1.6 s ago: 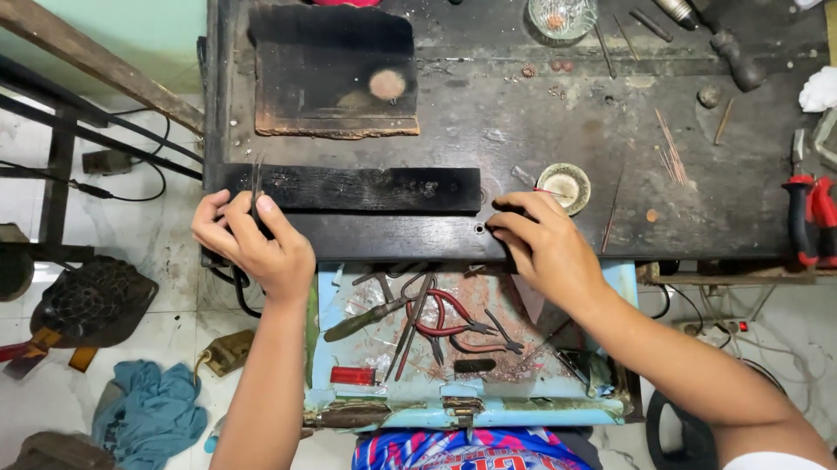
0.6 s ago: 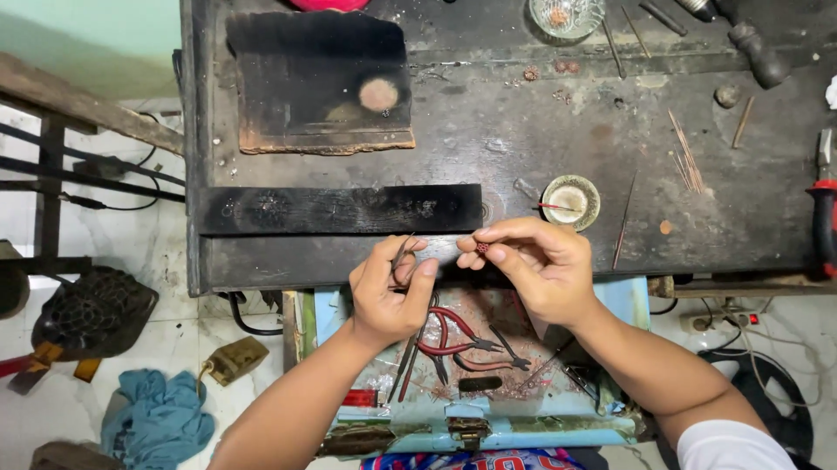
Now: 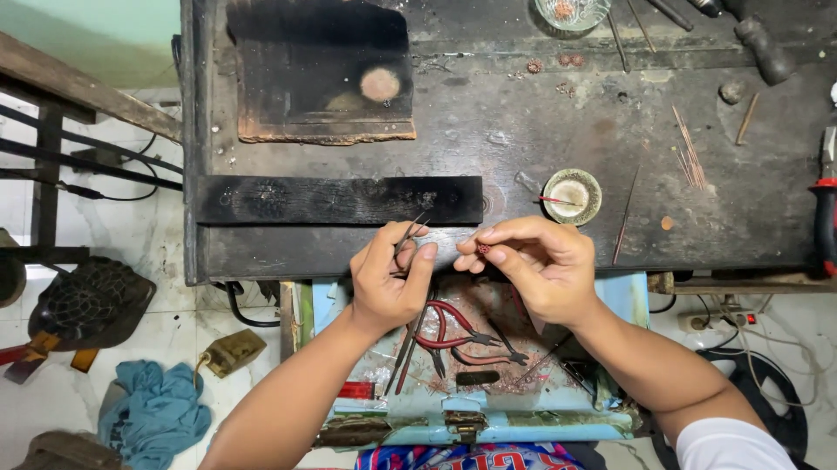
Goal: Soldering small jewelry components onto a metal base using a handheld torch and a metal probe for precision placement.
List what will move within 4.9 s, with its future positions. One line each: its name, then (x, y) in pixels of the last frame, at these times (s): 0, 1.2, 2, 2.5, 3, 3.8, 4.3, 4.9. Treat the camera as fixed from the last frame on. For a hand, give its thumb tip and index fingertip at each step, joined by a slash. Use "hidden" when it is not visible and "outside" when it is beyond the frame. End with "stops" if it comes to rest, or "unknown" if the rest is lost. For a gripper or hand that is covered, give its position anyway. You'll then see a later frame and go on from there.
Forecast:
small copper jewelry piece: (483, 248) (486, 250) (486, 251) (481, 245) (472, 224) (456, 204) stops
right hand: (486, 251)/(479, 240) (489, 260)/(484, 242) (486, 260)/(491, 244) (488, 250)/(486, 237) (480, 230)/(473, 217) (467, 207)/(461, 195) (465, 207)/(461, 191) (489, 203)/(485, 186)

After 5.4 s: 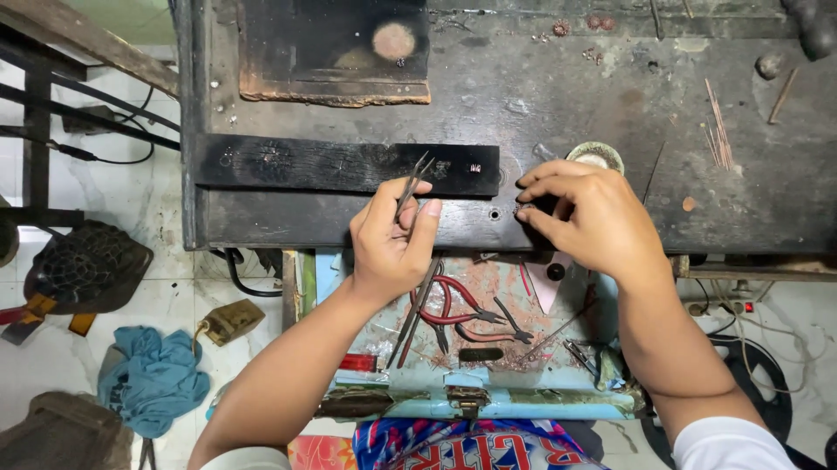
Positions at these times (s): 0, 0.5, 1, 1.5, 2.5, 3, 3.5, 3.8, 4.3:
metal tweezers: (409, 187) (432, 218) (442, 248) (438, 247) (437, 243) (436, 243) (447, 221) (454, 204) (454, 206)
small copper jewelry piece: hidden hidden (488, 226) (476, 225) (474, 222) (474, 222) (478, 212) (486, 204) (485, 208)
left hand: (432, 201)/(428, 191) (451, 213)/(452, 204) (476, 231)/(474, 224) (471, 225)/(472, 223) (472, 222)/(470, 222) (472, 221)/(470, 221) (451, 231)/(448, 210) (414, 201)/(444, 198) (424, 202)/(446, 202)
right hand: (527, 210)/(527, 195) (529, 213)/(524, 202) (485, 224)/(494, 209) (477, 230)/(478, 219) (475, 218)/(475, 213) (477, 219)/(475, 215) (485, 214)/(485, 212) (493, 199)/(493, 197) (490, 200)/(488, 200)

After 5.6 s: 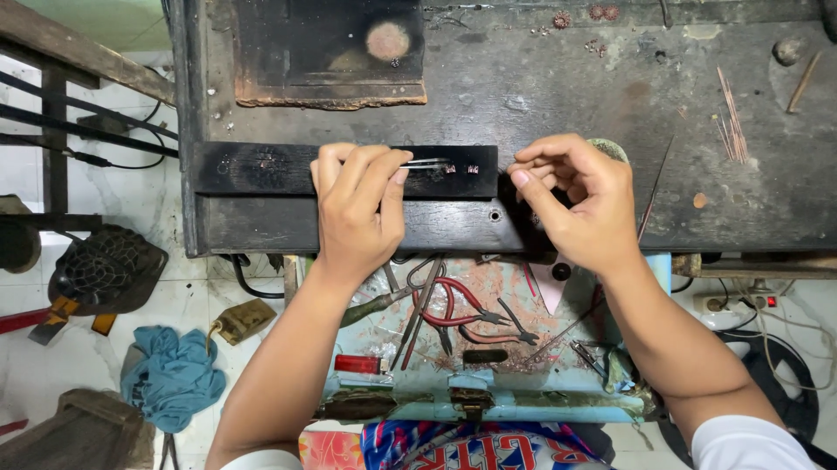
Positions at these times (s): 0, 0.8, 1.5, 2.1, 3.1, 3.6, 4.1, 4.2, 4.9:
metal tweezers: (417, 163) (450, 183) (451, 182) (449, 179) (458, 249) (446, 256) (435, 264) stops
small copper jewelry piece: hidden hidden (506, 211) (503, 204) (491, 213) (476, 225) (442, 187) (433, 171) (435, 168)
left hand: (398, 165)/(412, 160) (449, 176)/(452, 166) (443, 182)/(452, 169) (441, 183)/(450, 165) (468, 280)/(458, 238) (464, 242)/(461, 227) (435, 189)/(440, 188) (425, 172)/(427, 172) (424, 175)/(429, 162)
right hand: (524, 170)/(526, 156) (529, 180)/(530, 168) (518, 217)/(509, 200) (514, 209)/(506, 197) (502, 214)/(496, 205) (483, 222)/(484, 215) (489, 216)/(487, 191) (511, 213)/(510, 193) (526, 231)/(529, 200)

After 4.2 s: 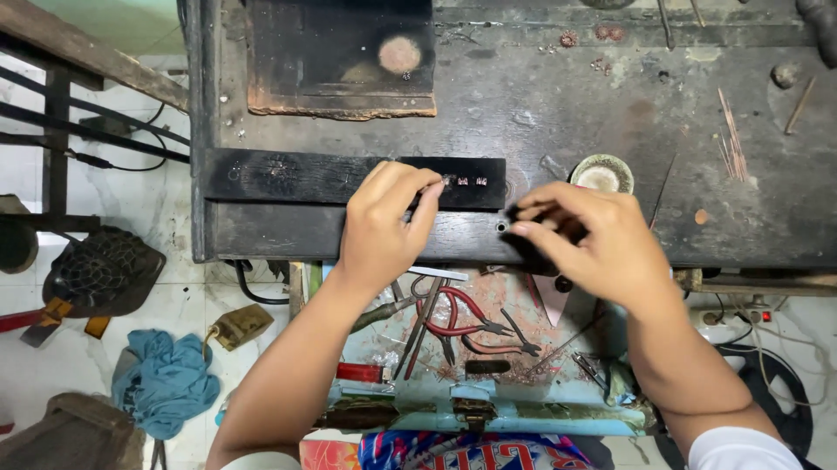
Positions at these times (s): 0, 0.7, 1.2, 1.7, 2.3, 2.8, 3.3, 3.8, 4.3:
small copper jewelry piece: hidden hidden hidden hidden hidden hidden hidden (490, 241) (487, 257)
left hand: (436, 182)/(438, 183) (435, 185)/(440, 172) (440, 183)/(445, 172) (440, 185)/(445, 170) (440, 185)/(448, 175) (442, 186)/(448, 174) (450, 223)/(451, 217) (485, 258)/(482, 244) (483, 261)/(484, 249)
right hand: (519, 224)/(519, 205) (533, 242)/(536, 212) (533, 243)/(536, 211) (527, 224)/(531, 195) (485, 184)/(482, 173) (491, 187)/(489, 171) (543, 224)/(542, 209) (489, 239)/(485, 224) (491, 256)/(492, 249)

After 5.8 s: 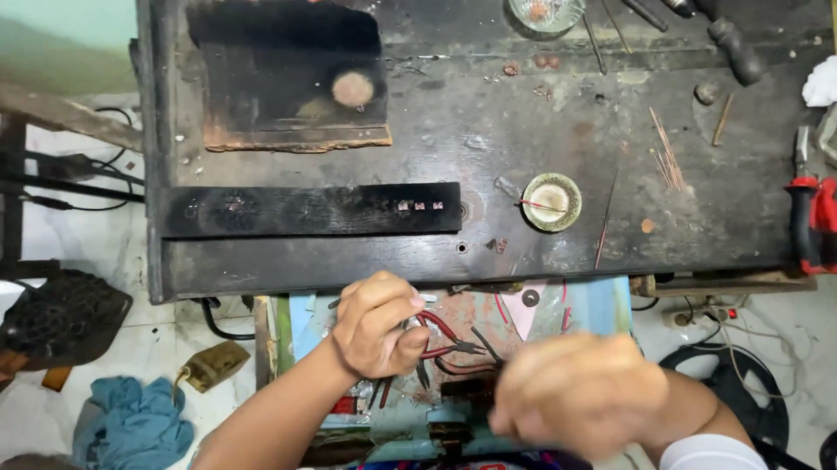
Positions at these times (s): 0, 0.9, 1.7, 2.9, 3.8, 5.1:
small copper jewelry piece: hidden (438, 297) (425, 261) (385, 210) stops
small copper jewelry piece: hidden hidden hidden hidden (497, 249) (452, 273)
left hand: (421, 338)/(417, 303) (430, 309)/(428, 298) (414, 259)/(419, 256) (380, 215)/(382, 204) (380, 216)/(380, 203) (438, 290)/(448, 280)
right hand: (527, 430)/(536, 433) (446, 301)/(442, 293) (440, 263)/(437, 235) (489, 238)/(489, 217) (507, 265)/(497, 231) (452, 279)/(449, 275)

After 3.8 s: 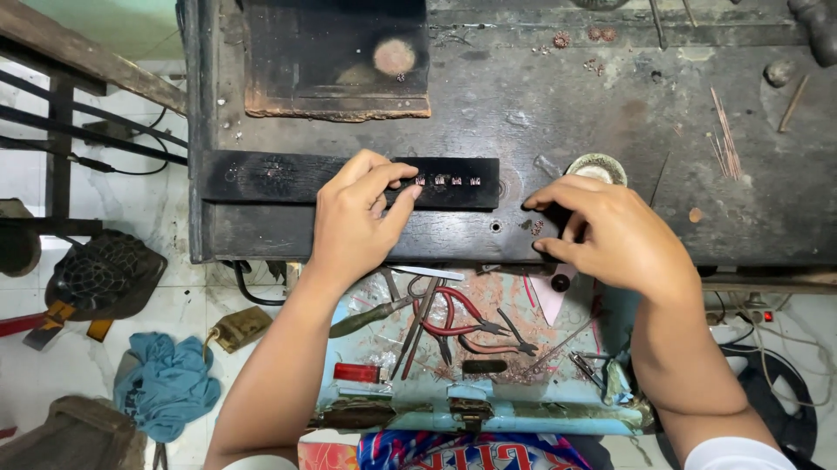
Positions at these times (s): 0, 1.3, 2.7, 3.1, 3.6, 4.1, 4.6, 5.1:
small copper jewelry piece: (532, 227) (486, 248) (468, 249) (466, 249) (468, 250) (431, 213) (397, 180) (399, 180)
left hand: (415, 185)/(416, 172) (472, 264)/(483, 254) (461, 253)/(462, 254) (461, 252)/(462, 253) (457, 249)/(458, 252) (434, 232)/(439, 233) (391, 184)/(395, 175) (391, 190)/(394, 173)
right hand: (541, 244)/(533, 208) (486, 253)/(483, 249) (472, 249)/(471, 249) (473, 248)/(470, 248) (472, 249)/(464, 248) (472, 241)/(468, 233) (507, 204)/(497, 196) (504, 203)/(494, 195)

